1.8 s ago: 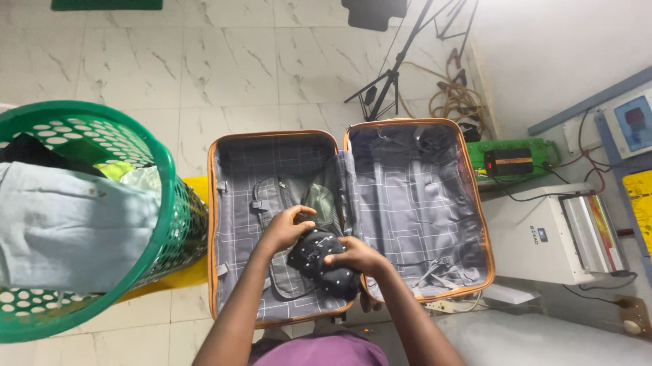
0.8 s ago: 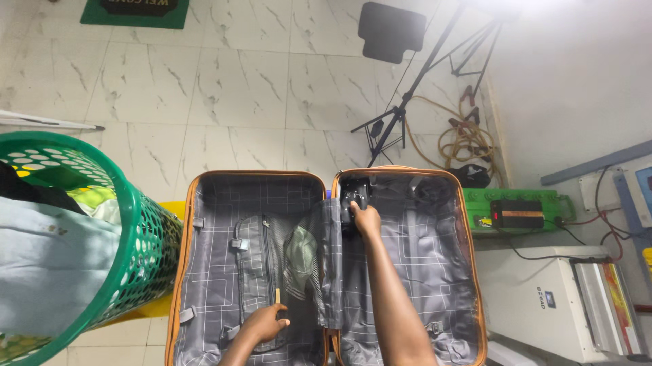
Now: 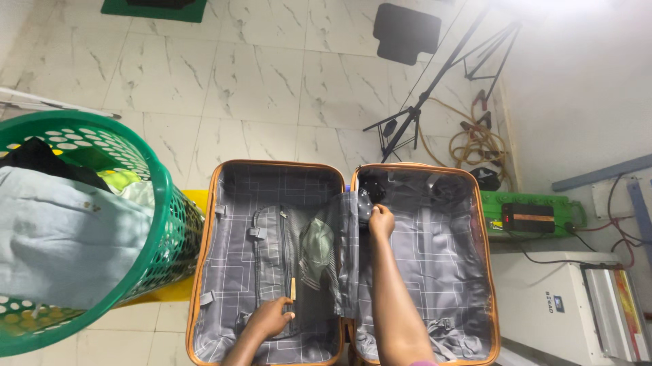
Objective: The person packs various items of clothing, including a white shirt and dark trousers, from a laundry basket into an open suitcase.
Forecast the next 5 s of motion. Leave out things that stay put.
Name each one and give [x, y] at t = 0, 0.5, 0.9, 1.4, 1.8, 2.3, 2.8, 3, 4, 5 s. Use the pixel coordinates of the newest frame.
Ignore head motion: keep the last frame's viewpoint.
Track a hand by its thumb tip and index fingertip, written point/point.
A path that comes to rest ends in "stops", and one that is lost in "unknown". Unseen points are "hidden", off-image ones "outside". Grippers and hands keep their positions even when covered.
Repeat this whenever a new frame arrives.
light blue jeans: [66, 236] [66, 236] [66, 236] [77, 240] [7, 217] [253, 220] [276, 244] [280, 254] [274, 244] [264, 266]
left hand: [294, 317]/[291, 303] [269, 316]/[272, 297] [153, 256]/[152, 251] [26, 255]/outside outside [150, 255]/[164, 205] [223, 227]/[248, 225] [210, 232]/[254, 237] [233, 257]/[244, 241] [216, 291]/[233, 268]
right hand: [374, 204]/[376, 203] [275, 269]/[286, 247] [253, 289]/[259, 271] [211, 294]/[216, 282] [193, 297]/[200, 281] [333, 260]/[301, 224] [302, 258]/[317, 236] [270, 282]/[271, 265] [267, 282]/[275, 261] [294, 264]/[294, 259]

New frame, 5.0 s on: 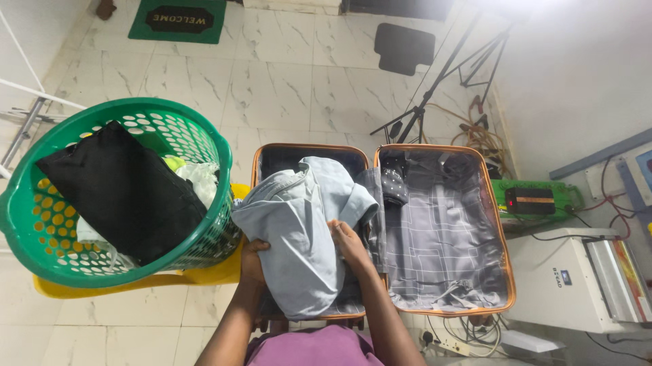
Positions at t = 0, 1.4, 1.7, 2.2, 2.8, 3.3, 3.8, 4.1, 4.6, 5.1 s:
light blue jeans: [301, 234] [305, 246] [307, 229] [301, 214] [306, 169] [356, 129] [443, 161] [460, 187] [387, 204] [414, 203]
left hand: [265, 247]/[277, 230] [243, 206]/[273, 200] [238, 196]/[261, 187] [253, 185]/[266, 175] [289, 203]/[241, 194] [262, 209]/[259, 201] [316, 137]/[326, 128] [344, 152]/[354, 139] [336, 261]/[304, 235] [258, 198]/[258, 195]
right hand: [331, 224]/[328, 224] [362, 250]/[341, 236] [368, 271]/[357, 265] [318, 216]/[356, 171] [322, 117]/[331, 128] [454, 44]/[432, 57] unknown

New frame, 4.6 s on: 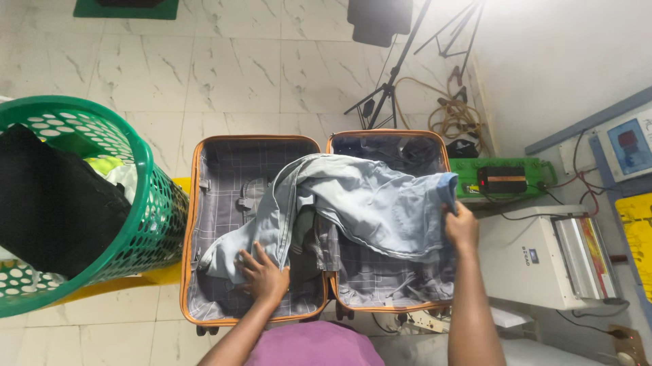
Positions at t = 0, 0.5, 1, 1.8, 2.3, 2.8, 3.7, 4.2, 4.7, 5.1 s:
light blue jeans: [341, 203] [365, 204] [366, 210] [327, 216] [295, 224] [279, 225] [246, 224] [272, 220] [281, 213] [334, 219]
left hand: [289, 266]/[253, 241] [196, 206]/[198, 202] [231, 191]/[202, 174] [223, 206]/[220, 204] [189, 207]/[197, 201] [171, 202]/[177, 202] [124, 192]/[128, 180] [108, 150]/[106, 147] [103, 142]/[103, 143] [97, 125]/[92, 131]
right hand: [448, 206]/[449, 204] [550, 196]/[556, 214] [515, 189]/[519, 194] [267, 223]/[282, 203] [283, 200]/[286, 195] [307, 197]/[310, 191] [320, 229]/[345, 210] [365, 244]/[385, 222] [394, 220]/[397, 211] [584, 193]/[582, 182]

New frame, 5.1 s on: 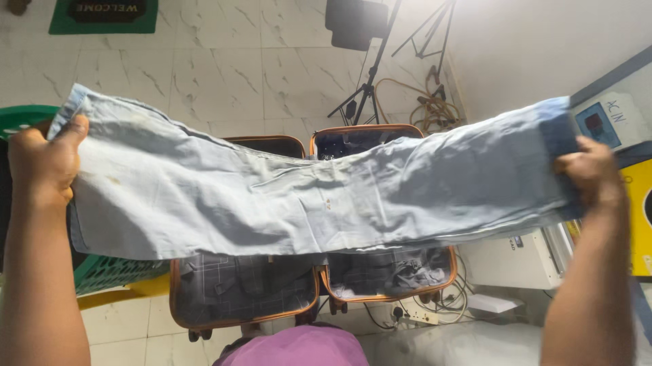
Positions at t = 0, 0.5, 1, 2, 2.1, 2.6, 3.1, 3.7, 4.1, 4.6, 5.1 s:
light blue jeans: [321, 203] [375, 209] [284, 221] [301, 225] [303, 223] [295, 223] [307, 217] [257, 224] [254, 235] [249, 240] [254, 247]
left hand: [86, 122]/[81, 129] [197, 209]/[198, 203] [200, 236]/[205, 228] [233, 228]/[225, 235] [240, 234]/[229, 237] [220, 227]/[228, 224] [219, 235]/[219, 229] [212, 237]/[221, 239] [221, 235]/[219, 253] [215, 237]/[216, 250] [219, 240]/[224, 251]
right hand: [553, 167]/[551, 157] [577, 138]/[572, 120] [291, 196]/[298, 170] [233, 250]/[239, 224] [261, 237]/[263, 223] [369, 222]/[371, 229] [384, 210]/[381, 206] [229, 252]/[236, 212] [210, 267]/[215, 237] [241, 244]/[255, 213] [215, 264]/[228, 236]

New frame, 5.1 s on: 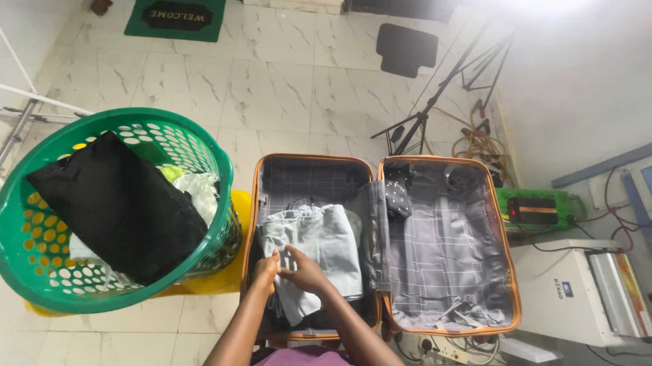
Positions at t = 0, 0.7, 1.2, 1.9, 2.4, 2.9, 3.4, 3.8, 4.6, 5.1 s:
light blue jeans: [314, 259] [305, 263] [322, 257] [306, 265] [310, 263] [325, 211] [311, 254] [305, 256] [325, 254] [317, 252]
left hand: [280, 248]/[280, 259] [279, 261]/[268, 267] [344, 263]/[319, 238] [285, 242]/[286, 235] [331, 258]/[324, 225] [288, 210]/[274, 190] [271, 261]/[270, 271] [275, 274]/[268, 277] [321, 266]/[305, 245] [287, 248]/[310, 241]
right hand: [281, 272]/[292, 245] [319, 258]/[323, 239] [339, 242]/[323, 244] [327, 250]/[351, 226] [341, 261]/[333, 224] [350, 241]/[349, 212] [316, 281]/[310, 257] [329, 242]/[342, 214] [346, 268]/[350, 238] [307, 278]/[315, 242]

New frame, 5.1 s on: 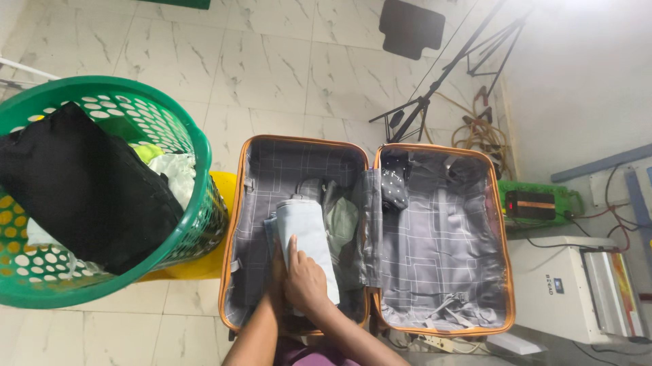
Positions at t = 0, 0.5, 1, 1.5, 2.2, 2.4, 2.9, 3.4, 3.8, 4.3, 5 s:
light blue jeans: [304, 247] [300, 260] [297, 253] [291, 261] [407, 251] [407, 258] [410, 256] [399, 268] stops
black folded trousers: [81, 187] [81, 187] [81, 187] [81, 187] [81, 187] [81, 187] [81, 187] [81, 187] [119, 189] [130, 183] [295, 174]
left hand: [273, 240]/[298, 233] [284, 229]/[285, 237] [283, 236]/[263, 250] [271, 234]/[266, 253] [406, 285]/[385, 260] [407, 304]/[411, 257] [390, 312]/[385, 276] [134, 194]/[98, 190] [85, 199]/[42, 217] [79, 174]/[66, 179] [252, 181]/[221, 159]
right hand: [292, 275]/[302, 237] [267, 316]/[277, 269] [288, 277]/[293, 255] [304, 279]/[312, 264] [420, 275]/[415, 257] [419, 287]/[415, 261] [389, 256]/[393, 236] [353, 262]/[372, 244] [278, 270]/[283, 248] [147, 214]/[156, 182] [331, 193]/[327, 176]

